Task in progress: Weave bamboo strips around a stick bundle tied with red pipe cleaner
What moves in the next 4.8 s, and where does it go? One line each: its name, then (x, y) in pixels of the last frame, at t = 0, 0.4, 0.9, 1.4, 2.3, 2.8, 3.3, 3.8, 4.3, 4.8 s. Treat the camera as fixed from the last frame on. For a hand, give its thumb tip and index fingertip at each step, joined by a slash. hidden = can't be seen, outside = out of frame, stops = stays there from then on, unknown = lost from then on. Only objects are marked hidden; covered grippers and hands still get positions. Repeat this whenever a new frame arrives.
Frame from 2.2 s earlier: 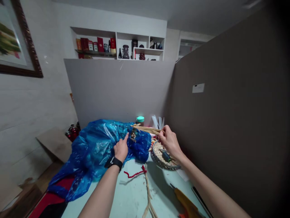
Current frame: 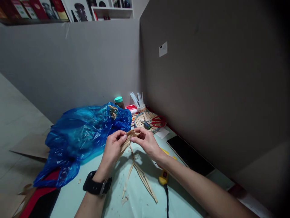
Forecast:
dried tan husk strips bunch: (129, 137) (131, 137) (136, 136) (130, 140) (116, 150) (118, 154) (123, 158) (121, 150) stops
left hand: (127, 136)/(128, 138) (127, 134)/(131, 135) (135, 142)/(137, 137) (122, 147)/(125, 149) (122, 153)/(118, 146) (115, 157)/(116, 152) (116, 154)/(118, 155) (126, 154)/(123, 150) (120, 154)/(120, 154) (123, 155)/(122, 156)
right hand: (130, 139)/(131, 133) (134, 135)/(135, 130) (137, 131)/(136, 131) (135, 132)/(137, 133) (127, 149)/(134, 159) (124, 155)/(125, 155) (126, 152)/(125, 157) (128, 147)/(129, 152) (123, 155)/(120, 154) (122, 157)/(121, 156)

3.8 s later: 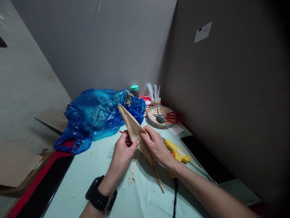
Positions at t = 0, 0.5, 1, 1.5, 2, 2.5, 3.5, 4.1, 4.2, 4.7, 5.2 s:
dried tan husk strips bunch: (136, 133) (139, 135) (137, 134) (137, 135) (133, 133) (169, 107) (139, 137) (137, 137) (137, 137) (161, 121) (137, 137)
left hand: (140, 138)/(136, 133) (135, 136)/(134, 136) (137, 138)/(135, 139) (135, 139)/(135, 143) (131, 141)/(133, 142) (106, 135)/(102, 136) (139, 137)/(136, 137) (139, 139)/(136, 139) (139, 139)/(136, 141) (114, 136)/(113, 136) (134, 135)/(133, 136)
right hand: (143, 131)/(143, 137) (138, 137)/(134, 137) (137, 139)/(134, 139) (138, 140)/(136, 140) (138, 141)/(135, 142) (163, 115)/(163, 119) (137, 138)/(132, 136) (138, 139)/(136, 140) (137, 140)/(134, 139) (165, 120)/(167, 127) (136, 139)/(137, 134)

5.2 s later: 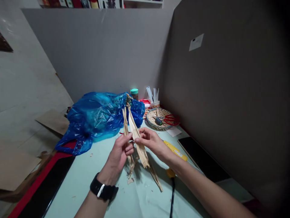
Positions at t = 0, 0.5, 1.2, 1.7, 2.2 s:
dried tan husk strips bunch: (137, 138) (136, 140) (133, 141) (111, 140) (144, 147)
left hand: (134, 136)/(133, 137) (138, 138)/(137, 138) (138, 138)/(136, 137) (119, 138)/(115, 138) (147, 131)/(147, 135)
right hand: (135, 140)/(137, 135) (136, 140)/(138, 142) (136, 139)/(138, 141) (198, 104)/(201, 110) (150, 142)/(147, 145)

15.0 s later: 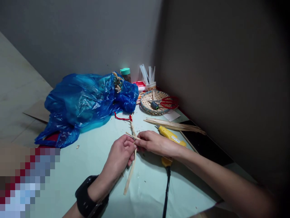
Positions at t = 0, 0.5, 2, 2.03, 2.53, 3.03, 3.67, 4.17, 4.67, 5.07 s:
braided strips tied with red pipe cleaner: (135, 143) (133, 142) (134, 139) (134, 139) (130, 137) (130, 138) (132, 136) (132, 139) (138, 138) (135, 138)
single thin tan strip: (135, 137) (133, 137) (133, 132) (133, 134) (130, 110) (132, 111) (133, 107) (134, 104) (139, 102) (134, 102)
left hand: (139, 143)/(136, 144) (140, 153)/(140, 158) (137, 140)/(134, 140) (137, 140)/(133, 140) (129, 139)/(130, 127) (130, 136)/(131, 126) (134, 133)/(136, 126) (135, 116)/(135, 115) (137, 119)/(136, 117) (134, 120)/(135, 119)
right hand: (137, 142)/(142, 149) (136, 142)/(139, 147) (138, 142)/(140, 148) (139, 140)/(141, 146) (136, 116)/(135, 115) (135, 119)/(135, 117) (136, 115)/(134, 116) (136, 112)/(135, 115) (139, 111)/(139, 112) (137, 111)/(139, 110)

